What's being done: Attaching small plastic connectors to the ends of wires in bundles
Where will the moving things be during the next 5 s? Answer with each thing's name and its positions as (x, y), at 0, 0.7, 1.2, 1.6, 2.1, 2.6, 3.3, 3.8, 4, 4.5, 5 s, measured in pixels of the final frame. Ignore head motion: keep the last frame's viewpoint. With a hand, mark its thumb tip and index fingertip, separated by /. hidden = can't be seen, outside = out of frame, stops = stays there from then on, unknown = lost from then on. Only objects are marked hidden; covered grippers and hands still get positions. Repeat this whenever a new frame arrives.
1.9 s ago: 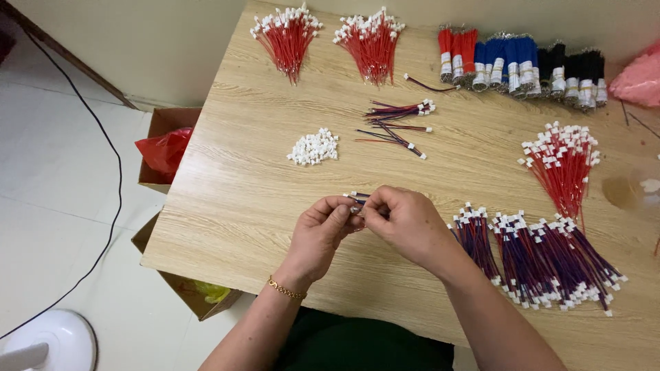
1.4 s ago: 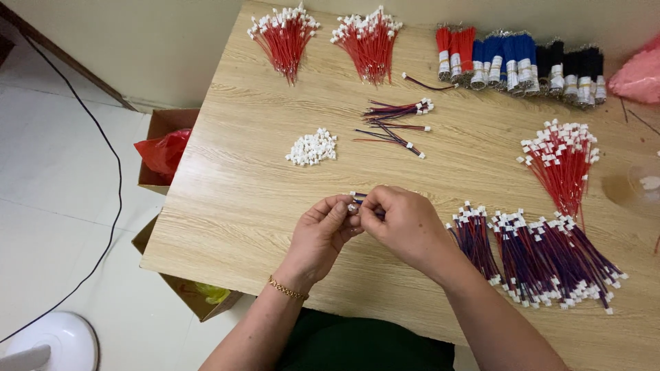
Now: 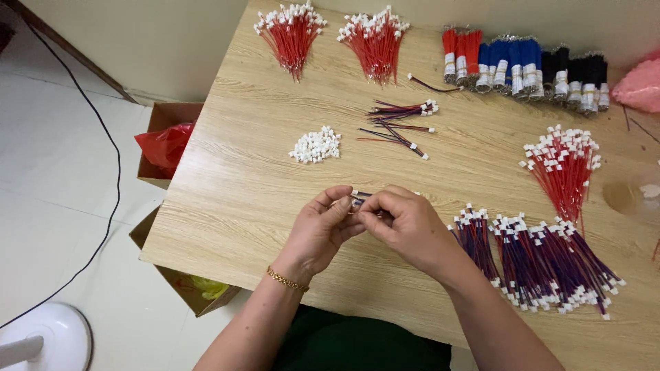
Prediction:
multicolor wire lead with white plug: (379, 213) (382, 210) (384, 193) (384, 195) (384, 195) (384, 195) hidden hidden hidden hidden hidden
multicolor wire lead with white plug: (386, 138) (386, 138) (386, 138) (391, 138) (382, 171) (374, 195) stops
small white plastic connector: (354, 208) (358, 206) (359, 188) (358, 186) hidden hidden hidden hidden hidden hidden hidden
left hand: (346, 200)/(349, 192) (353, 202)/(353, 193) (353, 196)/(355, 189) (347, 196)/(350, 189) (384, 177)/(379, 141) (361, 197)/(367, 198) (360, 202)/(360, 207) (344, 192)/(352, 190) (353, 197)/(356, 197) stops
right hand: (362, 217)/(362, 215) (368, 208)/(372, 210) (403, 171)/(398, 161) (409, 143)/(411, 140) (402, 172)/(399, 157) (407, 192)/(401, 178) (369, 203)/(371, 199) (375, 205)/(373, 204) (373, 205)/(372, 205) (365, 198)/(360, 192) (364, 196)/(363, 197)

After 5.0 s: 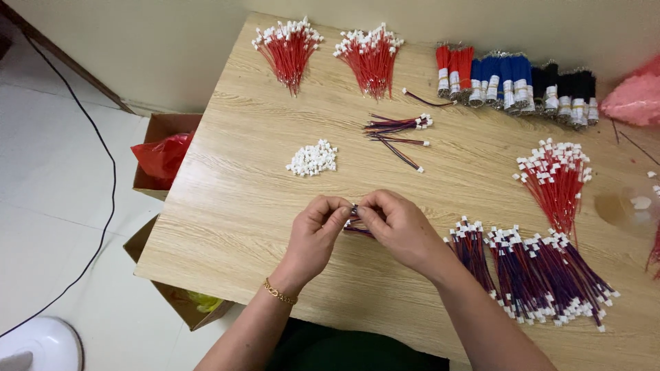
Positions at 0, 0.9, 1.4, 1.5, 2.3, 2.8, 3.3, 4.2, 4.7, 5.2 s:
multicolor wire lead with white plug: (371, 211) (375, 214) (376, 217) (375, 217) (390, 203) (386, 214) (382, 221) (378, 223) stops
small white plastic connector: hidden hidden hidden hidden hidden (326, 180) (333, 190) (351, 218) stops
left hand: (345, 208)/(351, 208) (353, 207)/(357, 207) (352, 209)/(353, 209) (352, 211)/(354, 209) (336, 167)/(332, 168) (325, 185)/(324, 180) (331, 194)/(333, 184) (344, 217)/(351, 207) (347, 216)/(354, 209) (350, 216)/(355, 208)
right hand: (360, 210)/(359, 211) (359, 211)/(363, 212) (357, 216)/(359, 216) (357, 215)/(359, 216) (374, 205)/(376, 208) (368, 217)/(371, 220) (363, 221)/(365, 222) (362, 227)/(365, 230) (361, 229)/(365, 230) (358, 224)/(359, 228)

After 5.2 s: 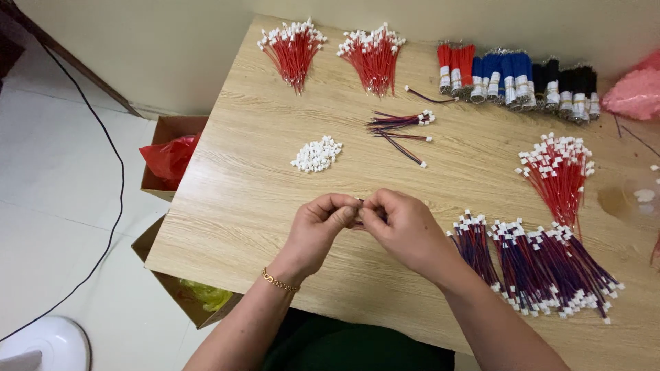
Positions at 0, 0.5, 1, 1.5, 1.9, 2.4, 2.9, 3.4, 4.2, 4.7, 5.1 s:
multicolor wire lead with white plug: (402, 148) (402, 148) (402, 148) (402, 148) (402, 148) (402, 148) (431, 162) (384, 192) (377, 195) (373, 210) (386, 205)
left hand: (355, 208)/(359, 201) (345, 200)/(353, 195) (347, 205)/(353, 200) (350, 205)/(356, 199) (356, 206)/(361, 201) (351, 205)/(353, 200) (366, 187)/(367, 165) (378, 199)/(378, 174) (343, 202)/(345, 205) (357, 213)/(356, 216) (343, 198)/(349, 192)
right hand: (362, 214)/(364, 218) (363, 216)/(367, 217) (368, 210)/(372, 212) (365, 208)/(370, 213) (365, 208)/(371, 209) (414, 165)/(422, 164) (433, 166)/(436, 160) (389, 200)/(386, 191) (417, 184)/(418, 173) (366, 215)/(367, 212) (376, 209)/(374, 209)

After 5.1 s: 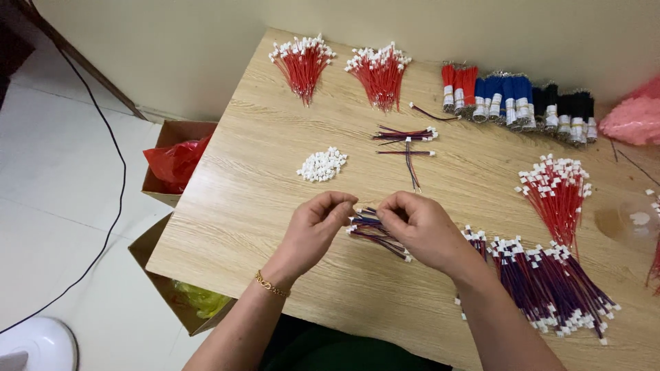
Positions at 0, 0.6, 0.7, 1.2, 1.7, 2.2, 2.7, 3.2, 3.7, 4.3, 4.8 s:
multicolor wire lead with white plug: (392, 214) (386, 213) (386, 213) (385, 213) (385, 214) (385, 213) (379, 212) (358, 240) (372, 225) (383, 228) (385, 234)
small white plastic connector: hidden hidden hidden hidden hidden hidden hidden (330, 212) (341, 216) (354, 221) (355, 228)
left hand: (350, 205)/(356, 200) (362, 207)/(364, 206) (365, 210)/(365, 207) (364, 206)/(366, 207) (365, 207)/(368, 209) (359, 204)/(363, 206) (354, 208)/(358, 207) (330, 232)/(337, 230) (332, 214)/(331, 212) (350, 224)/(351, 215) (349, 229)/(355, 221)
right hand: (382, 218)/(380, 217) (377, 215)/(374, 215) (376, 218)/(374, 219) (372, 213)/(371, 216) (373, 212)/(372, 219) (373, 213)/(374, 214) (370, 212)/(368, 204) (345, 239)/(345, 240) (359, 229)/(357, 229) (369, 229)/(369, 235) (370, 236)/(372, 244)

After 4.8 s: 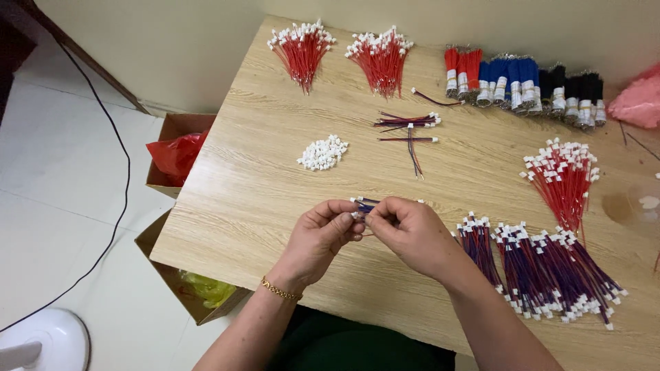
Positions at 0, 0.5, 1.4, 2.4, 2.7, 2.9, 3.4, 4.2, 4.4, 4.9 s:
multicolor wire lead with white plug: (386, 220) (385, 221) (382, 218) (382, 215) (389, 200) (389, 201) (389, 201) (389, 201) (389, 201) hidden
multicolor wire lead with white plug: (412, 151) (412, 151) (412, 151) (412, 151) (412, 151) (411, 143) (368, 166) (387, 188) (387, 189) (381, 205)
small white plastic connector: (356, 214) (358, 216) (354, 211) (360, 206) (362, 194) (363, 192) hidden hidden hidden hidden
left hand: (349, 215)/(355, 207) (353, 216)/(357, 209) (349, 207)/(355, 203) (356, 209)/(360, 202) (353, 206)/(354, 197) (348, 198)/(349, 190) (352, 145)/(371, 143) (356, 200)/(359, 202) (349, 200)/(350, 204) (362, 210)/(363, 213)
right hand: (370, 221)/(372, 229) (370, 221)/(372, 228) (364, 218)/(363, 218) (364, 207)/(371, 211) (409, 161)/(421, 159) (416, 155)/(418, 164) (383, 187)/(386, 187) (422, 173)/(418, 183) (428, 173)/(424, 182) (373, 209)/(369, 209)

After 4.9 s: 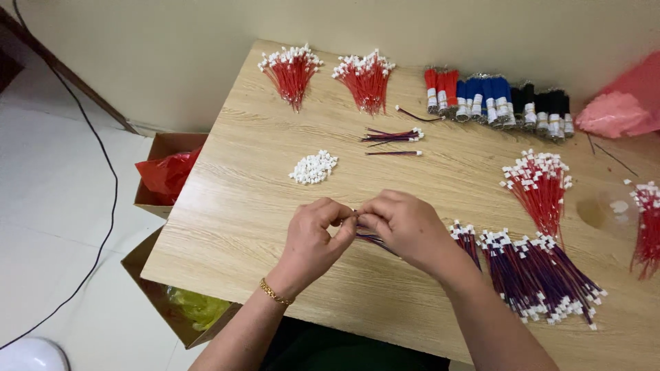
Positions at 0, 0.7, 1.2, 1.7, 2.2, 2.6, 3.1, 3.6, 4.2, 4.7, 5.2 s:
multicolor wire lead with white plug: (371, 214) (374, 213) (376, 213) (371, 211) (372, 213) (380, 203) (382, 196) (376, 209) (377, 221) stops
left hand: (354, 219)/(354, 222) (352, 210)/(354, 210) (347, 204)/(348, 204) (344, 205)/(345, 206) (334, 205)/(343, 203) (333, 171)/(334, 166) (332, 169)/(329, 167) (342, 208)/(339, 199) (346, 215)/(352, 208) stops
right hand: (364, 217)/(360, 218) (358, 212)/(357, 217) (361, 212)/(360, 215) (357, 210)/(355, 204) (357, 211)/(357, 211) (367, 203)/(366, 205) (368, 195)/(367, 199) (357, 208)/(361, 212) (363, 221)/(365, 224) (362, 218)/(362, 221) (360, 214)/(364, 217)

